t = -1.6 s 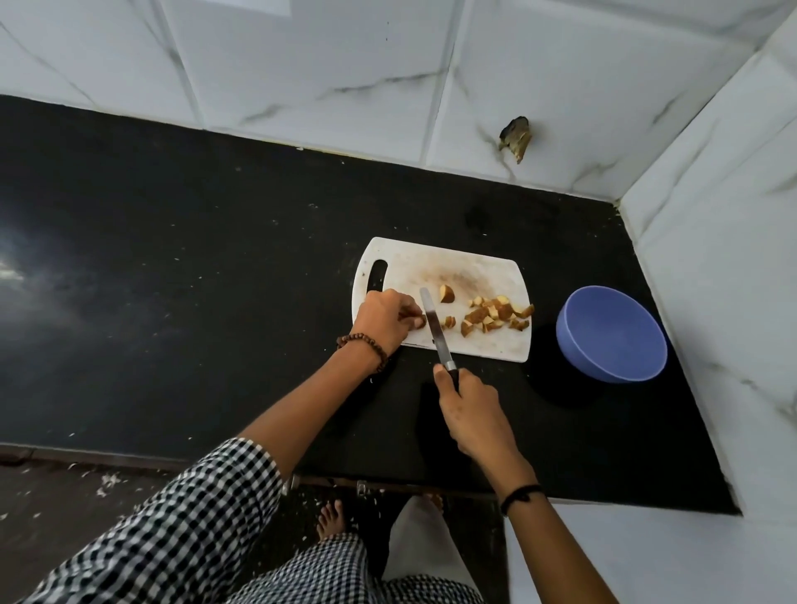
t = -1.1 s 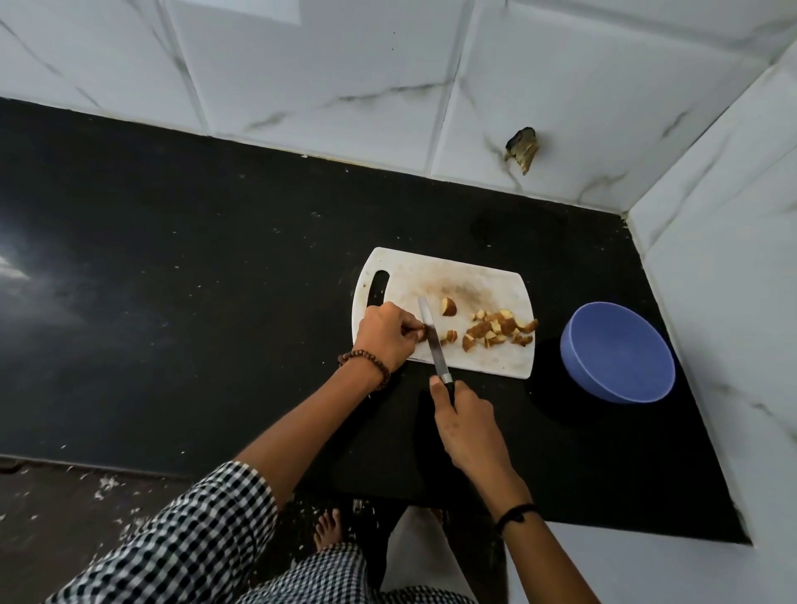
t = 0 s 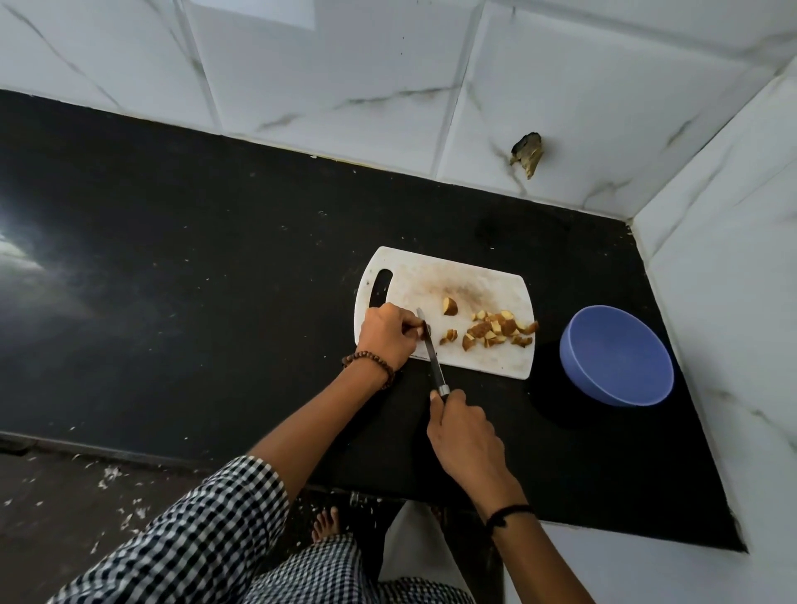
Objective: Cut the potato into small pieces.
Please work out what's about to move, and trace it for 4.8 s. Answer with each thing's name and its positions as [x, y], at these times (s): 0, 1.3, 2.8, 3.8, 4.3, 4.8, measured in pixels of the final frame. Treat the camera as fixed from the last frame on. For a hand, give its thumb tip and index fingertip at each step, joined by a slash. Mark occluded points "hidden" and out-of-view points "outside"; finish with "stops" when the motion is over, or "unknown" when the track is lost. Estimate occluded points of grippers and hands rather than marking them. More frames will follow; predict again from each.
black-handled knife: [436, 366] [465, 378] [476, 354] [441, 344] [432, 347] [444, 389]
brown-skinned potato chunk: [450, 306] [450, 306] [435, 309] [423, 322] stops
left hand: [417, 328]/[420, 321] [397, 316]/[401, 308] [439, 313]/[435, 300] [419, 320]/[421, 312] stops
right hand: [434, 392]/[441, 408] [462, 401]/[467, 416] [470, 383]/[470, 397] [438, 357]/[432, 380] [425, 362]/[428, 385] [438, 411]/[440, 431]

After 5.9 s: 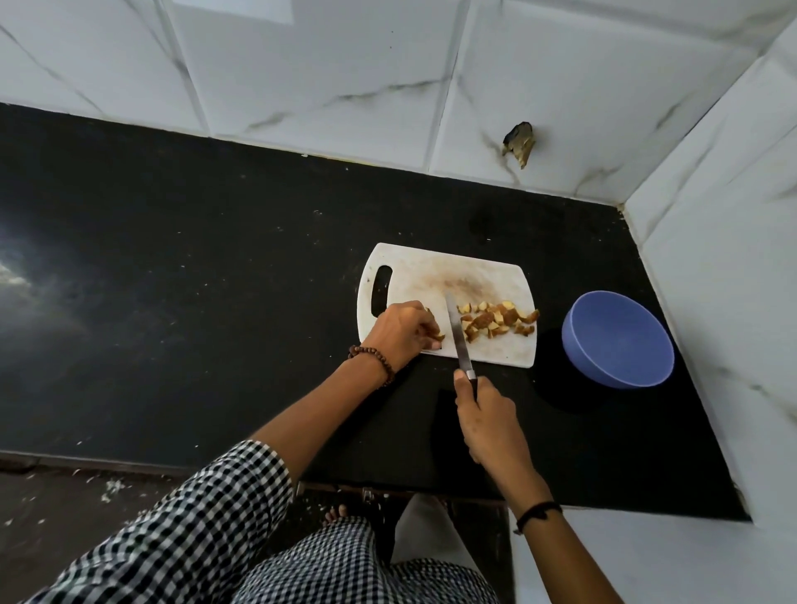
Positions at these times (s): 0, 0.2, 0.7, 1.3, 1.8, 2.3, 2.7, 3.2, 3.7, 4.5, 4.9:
black-handled knife: [463, 352] [463, 358] [455, 351] [471, 397] [466, 363] [454, 351] [470, 391] [462, 361] [459, 360] [465, 375] [477, 365]
brown-skinned potato chunk: [435, 335] [443, 338] [442, 337] [444, 337] [444, 336] [441, 333] [442, 335] [440, 334] [440, 334] [424, 316] [425, 313]
left hand: [438, 341]/[437, 329] [445, 340]/[444, 327] [438, 335]/[442, 328] [446, 335]/[441, 329] [439, 333]/[441, 326] [438, 332]/[443, 326] [439, 332]/[442, 327] [440, 333]/[442, 327] [439, 331]/[442, 325] [420, 324]/[422, 317] [428, 314]/[425, 303]
right hand: [457, 369]/[455, 397] [457, 374]/[455, 401] [447, 368]/[452, 385] [470, 425]/[474, 445] [461, 383]/[463, 409] [450, 370]/[455, 392] [471, 416]/[476, 438] [461, 383]/[465, 408] [458, 383]/[466, 398] [467, 398]/[471, 421] [478, 391]/[480, 416]

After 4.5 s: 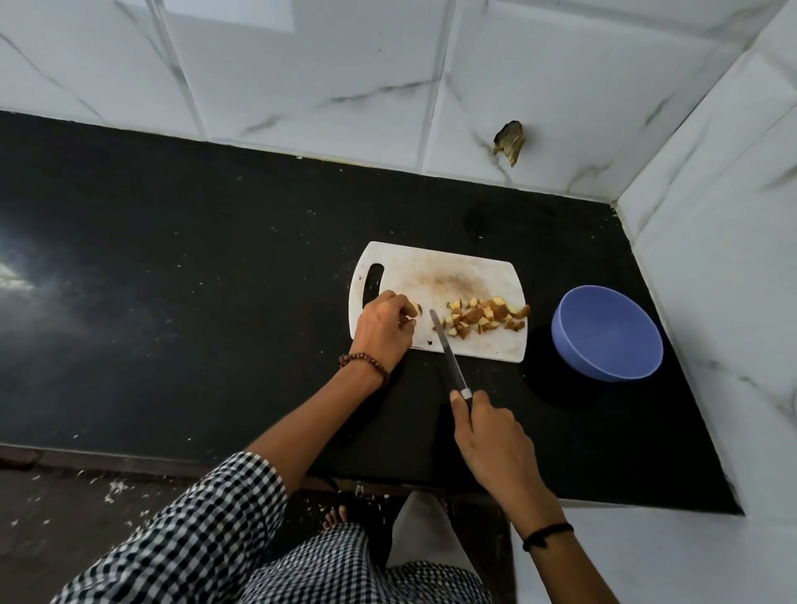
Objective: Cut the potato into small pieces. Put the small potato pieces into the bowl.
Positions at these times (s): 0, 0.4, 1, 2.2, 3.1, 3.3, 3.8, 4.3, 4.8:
black-handled knife: [455, 369] [468, 358] [435, 341] [445, 376] [425, 326] [411, 312] [409, 312] [436, 313] [436, 313]
left hand: [410, 319]/[412, 312] [418, 310]/[415, 299] [412, 321]/[413, 317] [410, 321]/[414, 317] [390, 299]/[393, 288] [385, 299]/[388, 289] [397, 302]/[407, 289] [460, 342]/[455, 291] [458, 335]/[458, 286]
right hand: [455, 391]/[459, 414] [466, 384]/[468, 409] [429, 358]/[433, 387] [443, 398]/[449, 421] [422, 342]/[434, 358] [407, 332]/[431, 328] [413, 335]/[433, 330] [496, 335]/[507, 297] [497, 326]/[502, 287]

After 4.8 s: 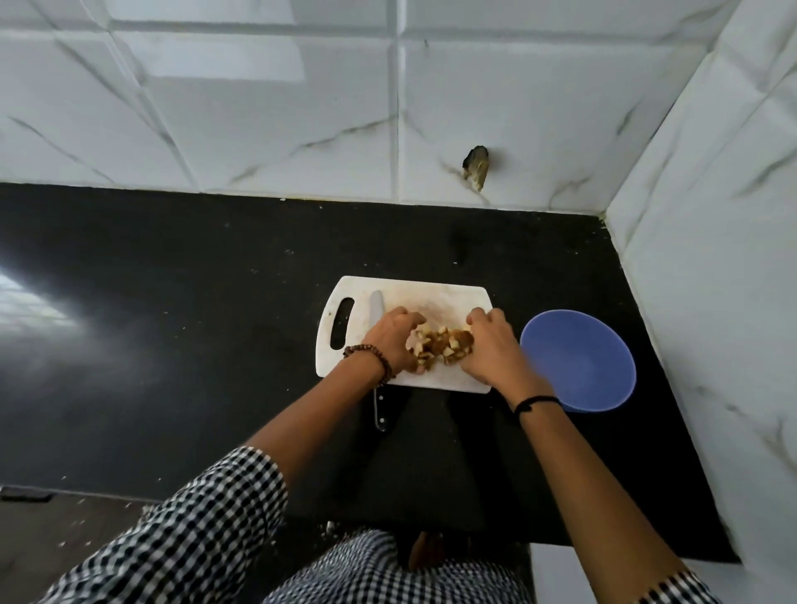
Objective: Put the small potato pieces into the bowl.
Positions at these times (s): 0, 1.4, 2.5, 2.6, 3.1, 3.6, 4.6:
diced potato pieces: [440, 344] [447, 338] [545, 311] [565, 324] [559, 374] stops
left hand: [421, 368]/[422, 318] [439, 352]/[446, 320] [528, 317]/[541, 304] [547, 331]/[561, 319] [549, 346]/[563, 337] [459, 355]/[466, 350] [456, 357]/[461, 353]
right hand: [460, 357]/[467, 317] [450, 367]/[452, 327] [526, 331]/[533, 306] [546, 344]/[551, 321] [555, 348]/[559, 338] [461, 408]/[469, 398] [541, 357]/[550, 372]

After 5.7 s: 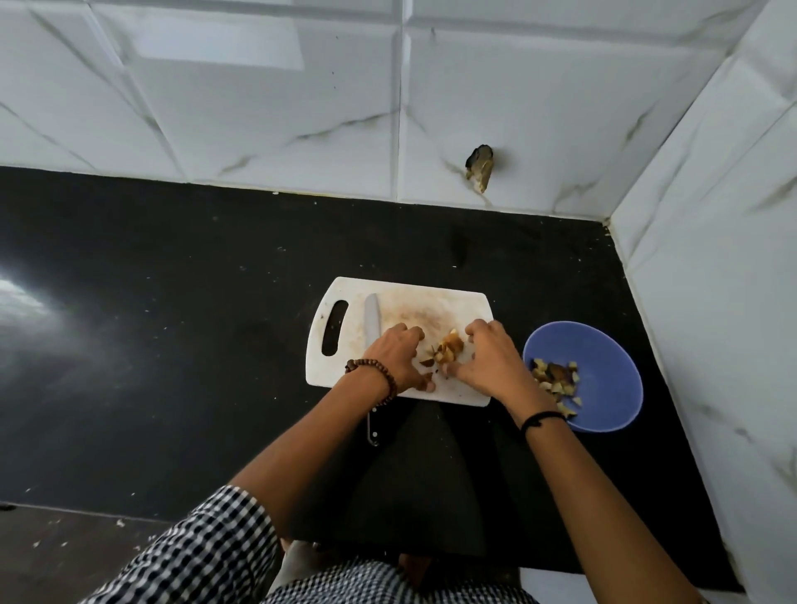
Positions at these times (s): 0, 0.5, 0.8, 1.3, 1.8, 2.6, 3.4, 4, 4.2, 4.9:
left hand: [434, 386]/[422, 337] [431, 371]/[438, 345] [435, 357]/[445, 344] [532, 338]/[543, 326] [557, 364]/[567, 352] [428, 376]/[421, 339] [414, 349]/[414, 346] [417, 352]/[418, 353] [417, 351]/[419, 351] [510, 337]/[513, 333]
right hand: [445, 367]/[465, 330] [432, 375]/[440, 338] [437, 366]/[446, 337] [527, 345]/[539, 323] [563, 369]/[570, 359] [454, 348]/[442, 324] [431, 365]/[427, 353] [426, 366]/[435, 351] [431, 363]/[433, 349] [524, 337]/[536, 333]

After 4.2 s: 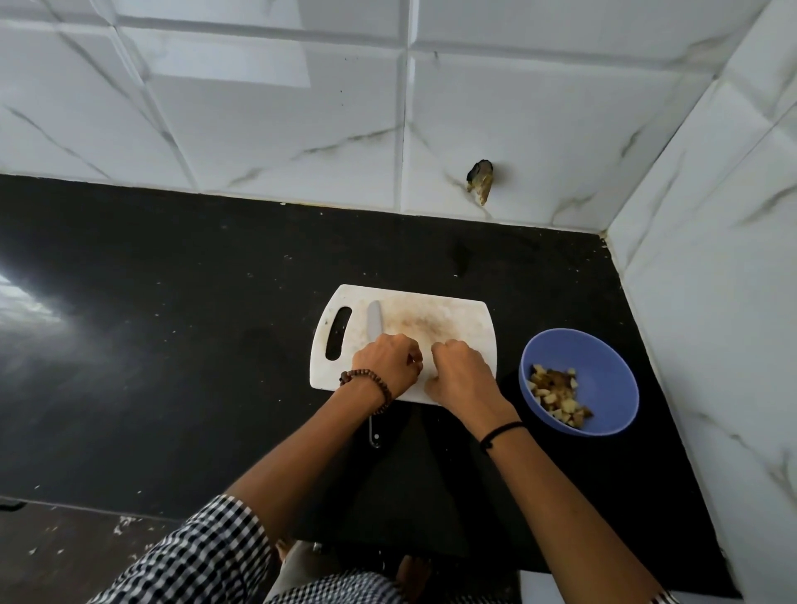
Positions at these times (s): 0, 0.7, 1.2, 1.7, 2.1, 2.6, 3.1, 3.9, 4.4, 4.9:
black-handled knife: [375, 371] [375, 371] [375, 371] [375, 371] [375, 371] [378, 363] [431, 360] [454, 372] stops
blue plastic bowl: [579, 382] [579, 382] [579, 382] [579, 382] [579, 382] [579, 382] [579, 382] [579, 384] [562, 355] [558, 353]
left hand: [419, 357]/[420, 357] [508, 343]/[512, 339] [517, 357]/[520, 348] [457, 353]/[459, 351] [373, 357]/[374, 361] [348, 371]/[348, 362] [381, 370]/[385, 366] [518, 385]/[503, 369] [520, 370]/[513, 360] [446, 342]/[457, 328]
right hand: [432, 368]/[434, 355] [522, 343]/[534, 339] [541, 368]/[553, 363] [462, 361]/[460, 349] [381, 378]/[398, 373] [366, 393]/[390, 375] [433, 379]/[448, 383] [531, 393]/[519, 437] [571, 373]/[549, 405] [476, 357]/[485, 366]

